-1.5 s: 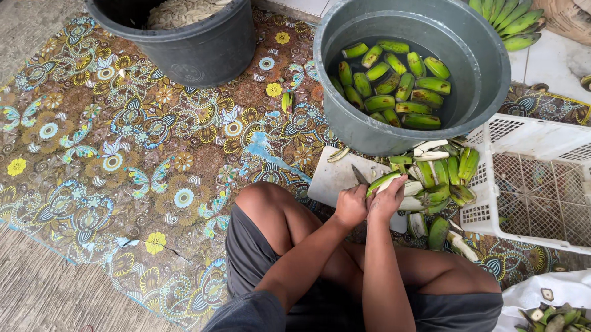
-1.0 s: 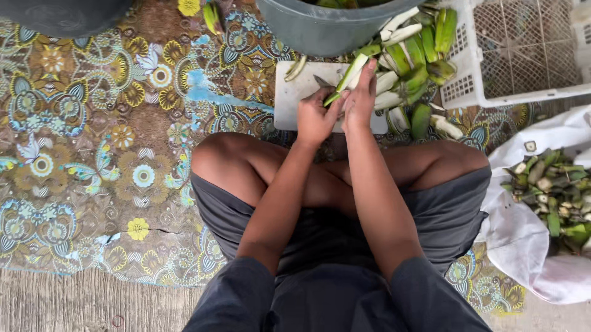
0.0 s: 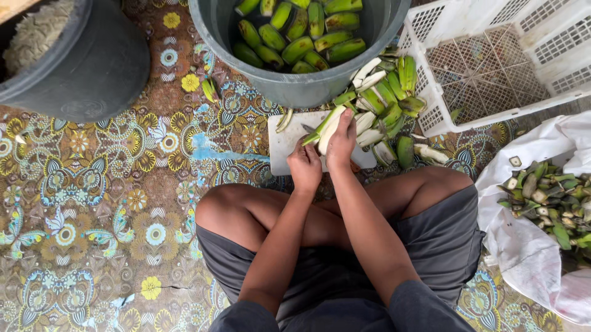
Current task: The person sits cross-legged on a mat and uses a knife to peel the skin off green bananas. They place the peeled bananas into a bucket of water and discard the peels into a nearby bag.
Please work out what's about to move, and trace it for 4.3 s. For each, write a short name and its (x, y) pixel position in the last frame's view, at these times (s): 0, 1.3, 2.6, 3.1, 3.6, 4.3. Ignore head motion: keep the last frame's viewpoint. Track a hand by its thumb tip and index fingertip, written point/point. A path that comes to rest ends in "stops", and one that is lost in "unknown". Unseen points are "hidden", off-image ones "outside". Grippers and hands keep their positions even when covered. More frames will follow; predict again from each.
green banana, peeled to white flesh: (331, 129) (330, 143) (322, 140) (338, 141) (333, 138) (325, 139)
left hand: (306, 144)/(311, 137) (326, 152)/(323, 148) (308, 136)/(310, 135) (326, 143)/(326, 144) (325, 147)/(321, 144) (326, 152)/(329, 160)
right hand: (347, 111)/(353, 117) (346, 124)/(324, 128) (332, 130)/(326, 130) (356, 130)/(349, 130) (348, 130)/(340, 136) (343, 125)/(335, 145)

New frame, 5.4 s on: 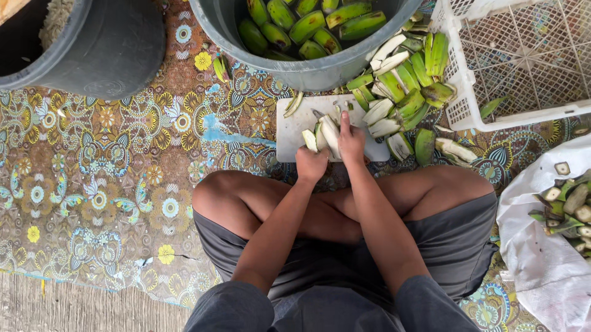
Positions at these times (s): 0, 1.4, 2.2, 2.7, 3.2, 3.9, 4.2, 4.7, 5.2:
green banana, peeled to white flesh: (331, 135) (337, 136) (329, 136) (320, 136) (337, 139) (340, 140) (352, 133) (350, 134) (345, 138)
left hand: (323, 150)/(320, 157) (338, 153)/(334, 156) (318, 134)/(312, 130) (310, 132)/(299, 138) (327, 132)/(317, 133) (336, 131)/(307, 128) (339, 143)/(329, 142) (337, 140)/(332, 142) (326, 139)/(316, 135)
right hand: (345, 114)/(341, 144) (350, 114)/(348, 142) (338, 121)/(342, 149) (330, 125)/(334, 153) (354, 117)/(348, 145) (356, 117)/(354, 130) (361, 101)/(355, 117) (357, 112)/(361, 118) (363, 119)/(353, 125)

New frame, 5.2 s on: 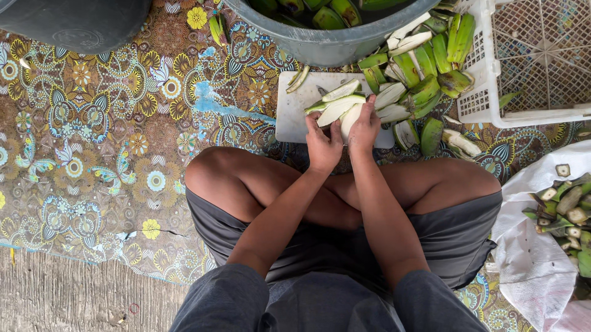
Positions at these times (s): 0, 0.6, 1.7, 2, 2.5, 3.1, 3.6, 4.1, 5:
green banana, peeled to white flesh: (351, 121) (350, 118) (344, 118) (346, 125) (349, 129) (354, 118) (367, 121) (444, 116) (127, 10)
green banana peel: hidden hidden hidden hidden hidden (342, 109) (327, 111) (340, 119) (421, 92)
left hand: (333, 121)/(322, 116) (347, 115)/(342, 133) (337, 124)/(326, 121) (338, 124)/(323, 119) (344, 130)/(332, 112) (343, 132)/(333, 124) (332, 125)/(321, 118) (343, 128)/(335, 125) (120, 17)/(134, 22)
right hand: (371, 101)/(358, 107) (375, 104)/(363, 105) (366, 107)/(364, 100) (368, 98)/(353, 104) (365, 101)/(354, 108) (371, 103)/(364, 108) (397, 108)/(360, 108) (494, 108)/(460, 103) (397, 44)/(377, 61)

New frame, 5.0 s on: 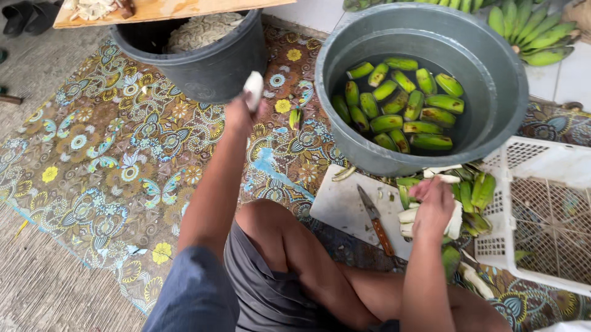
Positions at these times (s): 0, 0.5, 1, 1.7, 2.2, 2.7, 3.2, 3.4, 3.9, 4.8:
green banana peel: (449, 219) (435, 215) stops
green banana with cut ends: hidden hidden hidden hidden hidden hidden hidden hidden (449, 83) (464, 118)
left hand: (247, 93)/(252, 97) (212, 30)/(201, 26) (384, 99)/(381, 104) (370, 112)/(367, 111) (373, 115)/(368, 110) (368, 119)/(367, 121) (378, 113)/(373, 114) (383, 109)/(378, 106) (369, 12)/(420, 24) (402, 30)/(411, 31)
right hand: (439, 178)/(422, 184) (419, 126)/(424, 130) (448, 114)/(450, 115) (413, 127)/(420, 132) (416, 136)/(428, 136) (418, 124)/(430, 120) (403, 125)/(414, 124) (406, 122)/(417, 121) (435, 88)/(460, 81) (444, 126)/(479, 112)

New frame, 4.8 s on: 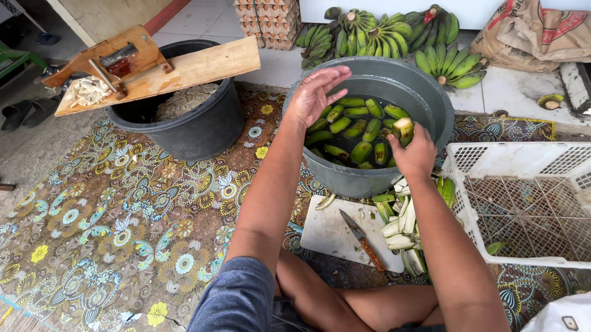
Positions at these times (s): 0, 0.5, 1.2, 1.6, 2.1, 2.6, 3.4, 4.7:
green banana with cut ends: (404, 130) (382, 189) (349, 229) (340, 218) (340, 219) (339, 227) (347, 237) (357, 235)
knife with wooden handle: (362, 239) (362, 239) (362, 239) (360, 236) (369, 226) (363, 236) (365, 227) (366, 222)
left hand: (331, 73)/(338, 73) (350, 154)/(344, 150) (351, 232)/(346, 216) (339, 216)/(335, 202) (343, 223)/(337, 209) (337, 225)/(334, 214) (347, 238)/(346, 227) (346, 232)/(349, 219)
right hand: (391, 139)/(413, 124) (367, 193)/(384, 175) (347, 242)/(359, 226) (362, 250)/(368, 242) (372, 241)/(378, 243) (370, 247)/(368, 253) (356, 243)/(368, 244) (352, 249)/(374, 240)

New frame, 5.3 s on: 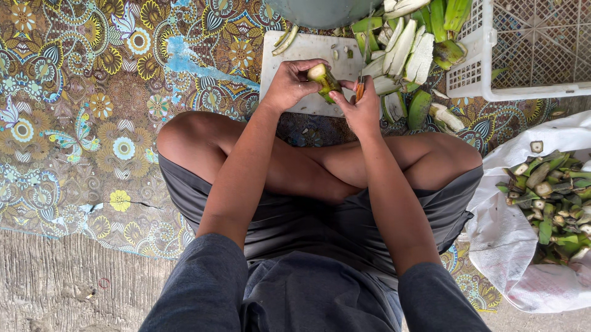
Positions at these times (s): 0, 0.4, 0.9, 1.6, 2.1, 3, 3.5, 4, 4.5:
green banana with cut ends: (325, 82) (324, 72) (303, 67) stops
knife with wooden handle: (361, 76) (352, 66) (337, 93) (329, 95) (328, 95) (329, 95) (328, 94) (331, 98) (332, 98)
left hand: (320, 88)/(328, 67) (321, 75)/(315, 52) (297, 66)/(296, 47) (299, 65)/(296, 46) (301, 64)/(293, 42) (301, 65)/(295, 46) stops
right hand: (332, 92)/(354, 90) (342, 87)/(351, 89) (346, 104)/(339, 115) (336, 106)/(334, 117) (337, 105)/(333, 117) (336, 104)/(333, 117) (337, 104)/(334, 118) (339, 109)/(336, 120) (341, 109)/(338, 123)

